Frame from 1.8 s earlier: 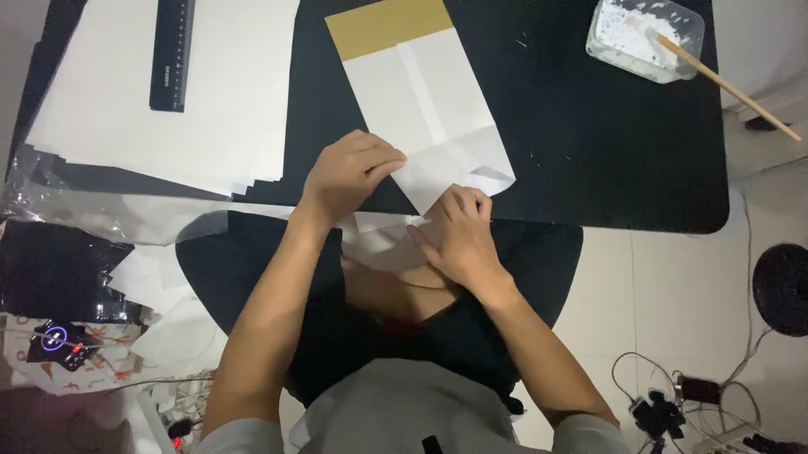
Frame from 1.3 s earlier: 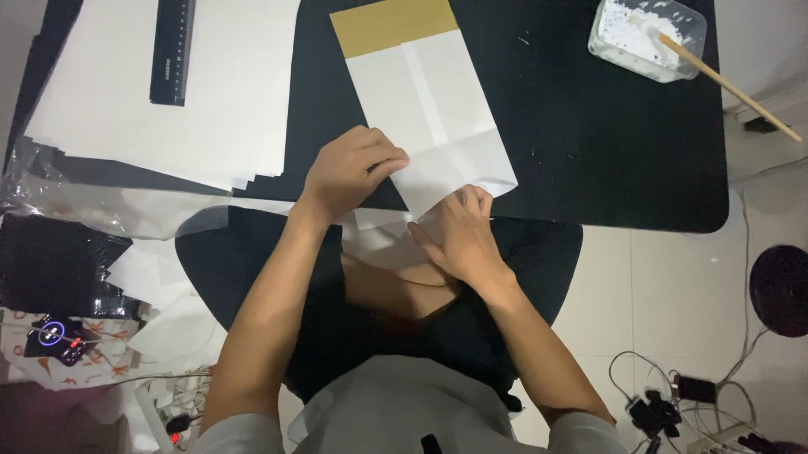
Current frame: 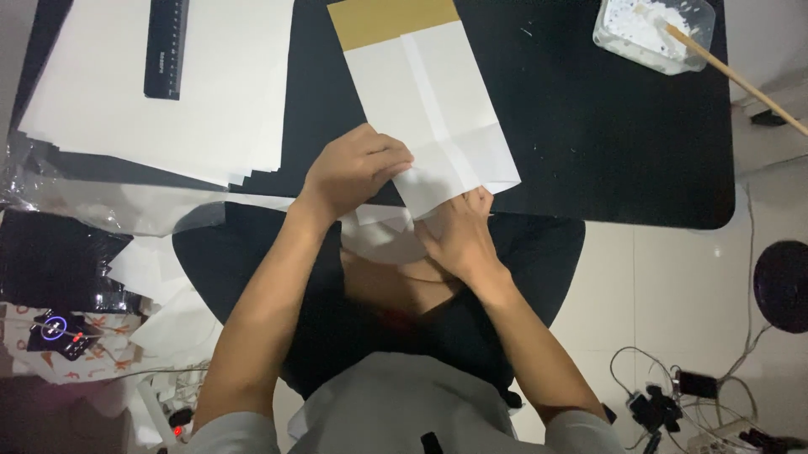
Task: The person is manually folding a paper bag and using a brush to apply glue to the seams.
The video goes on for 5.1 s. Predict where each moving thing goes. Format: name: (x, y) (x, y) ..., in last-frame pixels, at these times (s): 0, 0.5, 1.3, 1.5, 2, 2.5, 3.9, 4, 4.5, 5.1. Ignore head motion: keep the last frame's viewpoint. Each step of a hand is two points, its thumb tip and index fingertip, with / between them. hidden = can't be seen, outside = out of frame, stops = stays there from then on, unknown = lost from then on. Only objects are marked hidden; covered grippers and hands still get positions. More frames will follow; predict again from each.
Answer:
white paper bag with gold band: (427, 100) (426, 98) (419, 91) (419, 93) (420, 92) (421, 89) (405, 70) stops
left hand: (413, 166)/(406, 161) (415, 159)/(401, 156) (396, 143)/(394, 149) (392, 138)/(392, 144) (385, 132)/(389, 135) (386, 132)/(387, 134) (396, 123)/(392, 124) (398, 120)/(394, 125) (405, 125)/(397, 127) (399, 130)/(400, 127)
right hand: (424, 228)/(433, 188) (455, 235)/(444, 201) (491, 123)/(483, 124) (485, 123)/(480, 124) (484, 119)/(479, 115) (491, 129)/(485, 123) (464, 171)/(444, 143) (419, 185)/(408, 154) (431, 177)/(422, 138) (440, 140)/(446, 92)

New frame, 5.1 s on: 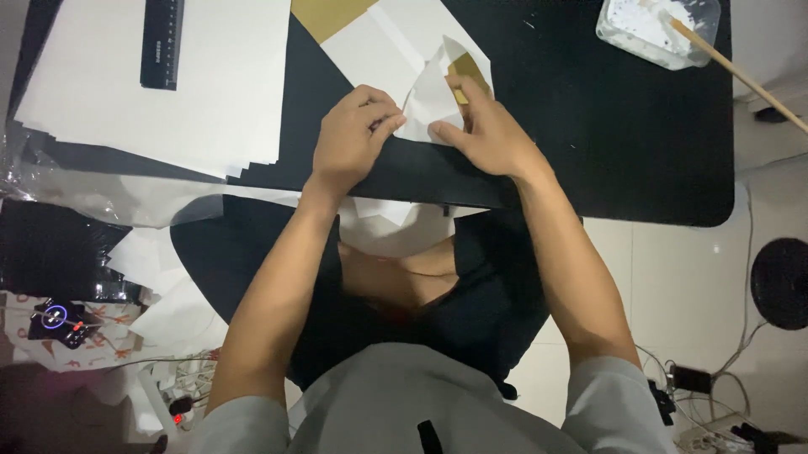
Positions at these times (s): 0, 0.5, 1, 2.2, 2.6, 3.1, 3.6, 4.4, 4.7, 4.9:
left hand: (400, 121)/(400, 118) (402, 122)/(403, 121) (415, 123)/(405, 131) (410, 123)/(409, 127) (416, 122)/(415, 123) (425, 128)/(428, 111) (425, 126)/(427, 116) (410, 128)/(412, 123) (408, 122)/(411, 119) (410, 118)/(411, 116)
right hand: (440, 131)/(446, 84) (454, 134)/(464, 91) (415, 180)/(427, 141) (523, 71)/(513, 71) (455, 97)/(451, 101) (453, 95)/(453, 92) (455, 104)/(456, 91) (502, 71)/(486, 65) (494, 74)/(483, 74) (494, 75)/(481, 75)

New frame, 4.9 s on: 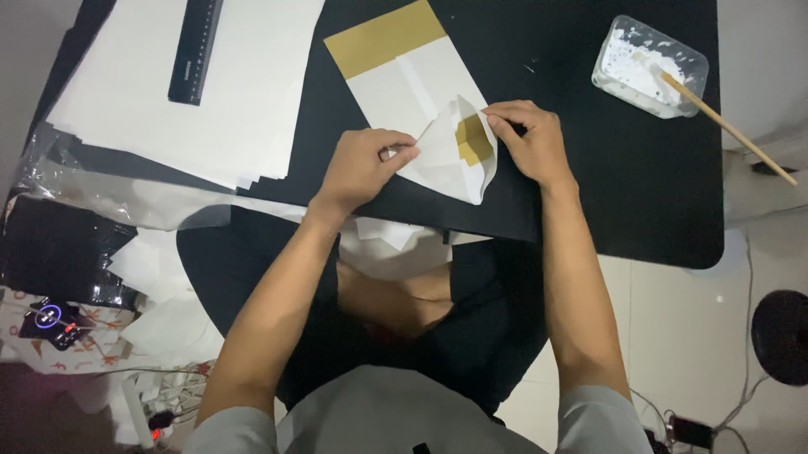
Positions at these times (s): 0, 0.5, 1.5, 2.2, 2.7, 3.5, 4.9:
left hand: (413, 147)/(414, 145) (419, 134)/(418, 140) (427, 147)/(424, 142) (423, 146)/(425, 143) (427, 144)/(430, 141) (430, 141)/(432, 138) (427, 157)/(425, 142)
right hand: (493, 116)/(482, 114) (494, 112)/(483, 110) (459, 137)/(462, 127) (457, 142)/(459, 125) (449, 147)/(453, 126) (455, 140)/(455, 126) (466, 136)/(472, 117)

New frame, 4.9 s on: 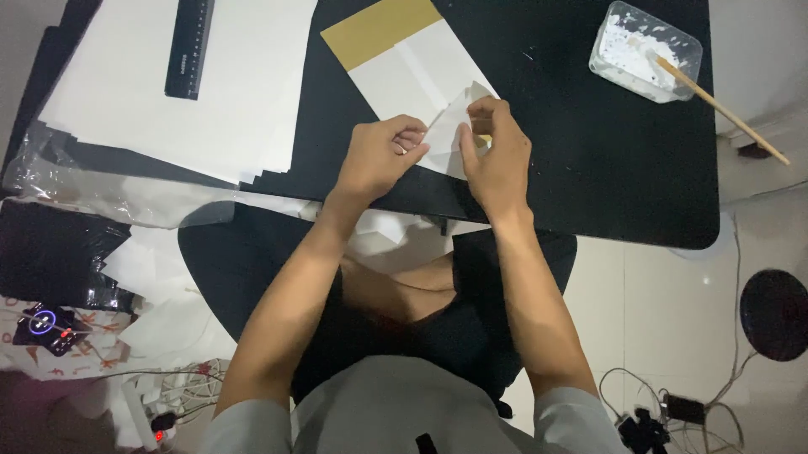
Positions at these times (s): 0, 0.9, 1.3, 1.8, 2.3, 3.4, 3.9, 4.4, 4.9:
white paper bag with gold band: (418, 81) (422, 81) (420, 88) (426, 92) (427, 92) (428, 90) (428, 87) (424, 86) (442, 99)
left hand: (426, 148)/(423, 133) (388, 123)/(384, 123) (383, 125)/(380, 128) (386, 129)/(383, 130) (393, 134)/(390, 136) (404, 139)/(397, 137) (400, 139)/(397, 136) (392, 138)/(393, 134) (390, 137)/(394, 137)
right hand: (465, 126)/(470, 106) (484, 116)/(481, 114) (482, 128)/(474, 119) (476, 199)/(451, 191) (494, 188)/(455, 190) (438, 208)/(439, 182) (455, 219)/(458, 196) (492, 124)/(486, 102) (485, 134)/(481, 131)

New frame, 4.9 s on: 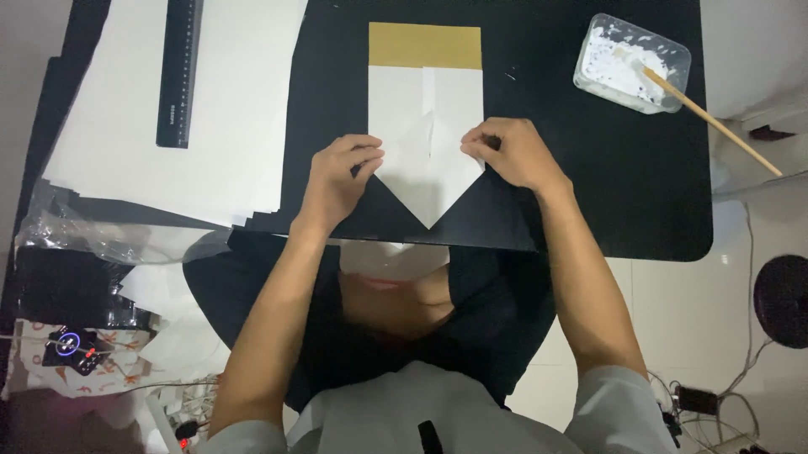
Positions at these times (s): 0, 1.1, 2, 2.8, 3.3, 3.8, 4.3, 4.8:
left hand: (378, 156)/(383, 155) (381, 156)/(383, 155) (382, 156)/(383, 153) (389, 142)/(389, 142) (394, 130)/(397, 132) (409, 120)/(413, 122) (421, 108)/(424, 96) (423, 105)/(422, 96)
right hand: (471, 146)/(467, 143) (437, 123)/(431, 106) (439, 96)/(435, 90) (478, 146)/(474, 141) stops

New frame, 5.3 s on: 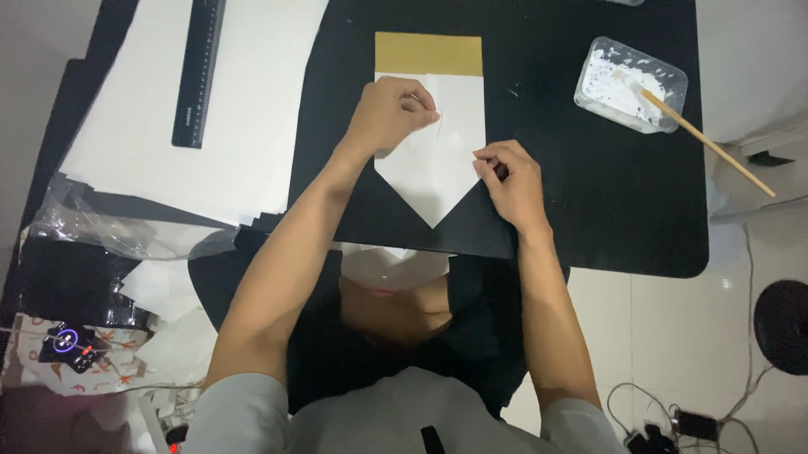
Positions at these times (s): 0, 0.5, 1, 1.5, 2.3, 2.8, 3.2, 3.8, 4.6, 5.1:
left hand: (430, 118)/(429, 114) (428, 119)/(427, 117) (391, 144)/(395, 130) (387, 153)/(387, 157) (392, 145)/(390, 156) (395, 146)/(391, 155) (393, 151)/(393, 152) stops
right hand: (479, 166)/(477, 158) (478, 166)/(476, 158) (477, 164)/(476, 158) (478, 162)/(475, 157) (457, 121)/(453, 117) (452, 109)/(447, 109) (411, 126)/(409, 122) (431, 122)/(431, 115) (444, 100)/(446, 90) (441, 106)/(450, 99)

